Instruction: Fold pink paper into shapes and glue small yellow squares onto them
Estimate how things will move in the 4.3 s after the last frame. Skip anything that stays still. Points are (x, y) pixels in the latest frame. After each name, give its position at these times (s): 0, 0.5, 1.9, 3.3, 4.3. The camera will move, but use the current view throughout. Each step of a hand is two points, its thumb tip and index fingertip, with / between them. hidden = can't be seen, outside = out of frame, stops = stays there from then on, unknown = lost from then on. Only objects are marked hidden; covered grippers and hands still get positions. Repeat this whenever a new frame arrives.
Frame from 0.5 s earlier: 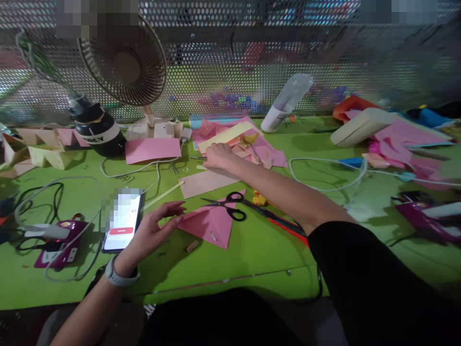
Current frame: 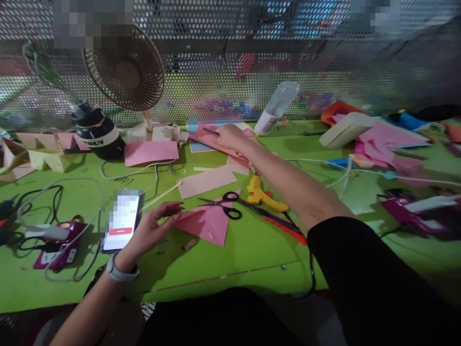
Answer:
folded pink paper triangle: (207, 222) (207, 222) (200, 236) (206, 229) (210, 221)
black-handled scissors: (223, 204) (223, 204) (223, 204) (241, 194) (247, 258)
metal tweezers: (211, 132) (212, 145) (223, 193) (216, 193) (216, 193)
crumpled pink paper sheet: (209, 140) (207, 141) (212, 128) stops
left hand: (182, 217)/(183, 206) (181, 216)/(182, 205) (170, 219)/(171, 221) (173, 221)/(179, 218) (180, 220)/(184, 215)
right hand: (207, 138)/(213, 135) (207, 152)/(212, 148) (225, 198)/(219, 192) (252, 202)/(251, 193) (255, 266)/(256, 259)

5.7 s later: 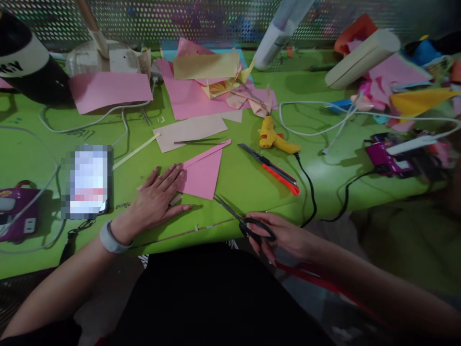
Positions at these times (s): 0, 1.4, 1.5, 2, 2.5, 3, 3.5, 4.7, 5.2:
black-handled scissors: (243, 221) (230, 217) (230, 217) (230, 218) (224, 212) (222, 209) (220, 207) (213, 196) (210, 191)
right hand: (242, 225)/(249, 234) (223, 223)/(235, 229) (224, 222)/(236, 229) (223, 223)/(236, 229) (219, 216)/(230, 223) (216, 215)/(227, 221) (214, 213)/(226, 219) (205, 202)/(216, 206) (201, 197)/(212, 202)

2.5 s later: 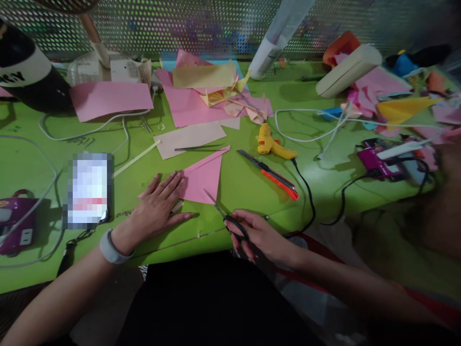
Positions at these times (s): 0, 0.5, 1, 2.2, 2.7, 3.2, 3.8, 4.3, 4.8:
folded pink paper triangle: (201, 180) (201, 180) (200, 179) (200, 178) (200, 177) (199, 179) (199, 179) (186, 179) (184, 179)
black-handled scissors: (227, 218) (225, 216) (223, 213) (216, 202) (213, 198) (213, 197) (212, 197) (242, 188) hidden
right hand: (222, 223)/(233, 230) (219, 221)/(230, 227) (217, 219)/(228, 225) (208, 208)/(218, 212) (204, 203)/(214, 208) (204, 203)/(213, 207) (203, 202)/(212, 207) (240, 199)/(251, 198) (208, 215)/(202, 190)

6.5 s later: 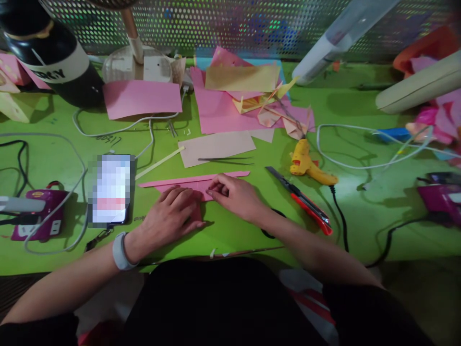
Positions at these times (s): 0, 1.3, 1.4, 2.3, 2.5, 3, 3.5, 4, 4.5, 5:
left hand: (204, 225)/(197, 205) (205, 224)/(198, 203) (204, 223)/(199, 203) (205, 222)/(202, 201) (205, 223)/(202, 199) (204, 222)/(202, 201) (206, 224)/(203, 198) (206, 224)/(205, 196) (212, 228)/(209, 193) (213, 231)/(211, 196)
right hand: (208, 193)/(209, 191) (209, 190)/(210, 183) (209, 187)/(209, 181) (207, 184)/(205, 176) (209, 187)/(206, 174) (207, 187)/(206, 177) (206, 207)/(204, 184) (208, 226)/(210, 188) (211, 223)/(214, 190) (213, 220)/(214, 189)

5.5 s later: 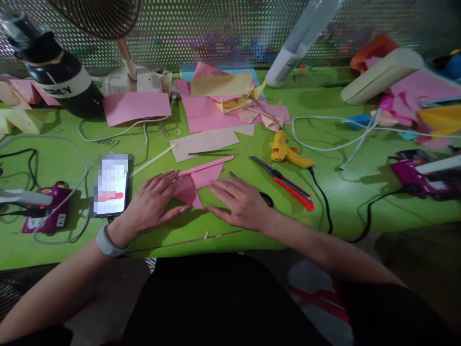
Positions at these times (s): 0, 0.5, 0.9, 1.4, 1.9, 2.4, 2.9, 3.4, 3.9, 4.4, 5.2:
left hand: (189, 212)/(188, 180) (191, 211)/(190, 187) (192, 211)/(192, 188) (195, 211)/(193, 188) (196, 212)/(188, 192) (197, 211)/(190, 189) (198, 211)/(194, 187) (197, 214)/(197, 189) stops
right hand: (208, 210)/(206, 189) (203, 198)/(200, 200) (210, 182)/(208, 173) (204, 180)/(207, 185) (200, 182)/(202, 184) stops

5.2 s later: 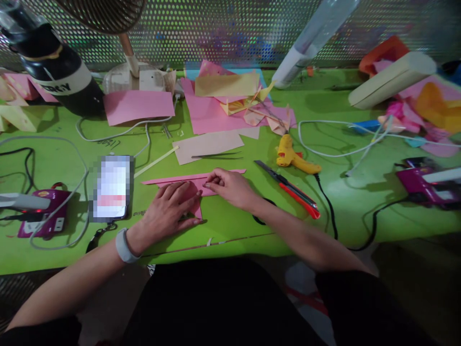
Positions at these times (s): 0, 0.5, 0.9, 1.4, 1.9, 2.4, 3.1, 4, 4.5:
right hand: (203, 185)/(206, 185) (204, 184)/(206, 184) (203, 186)/(207, 185) (204, 186)/(207, 184) (204, 185)/(206, 183) (205, 184)/(207, 183) (206, 185)/(206, 184) (206, 222)/(204, 194) (218, 218)/(214, 192)

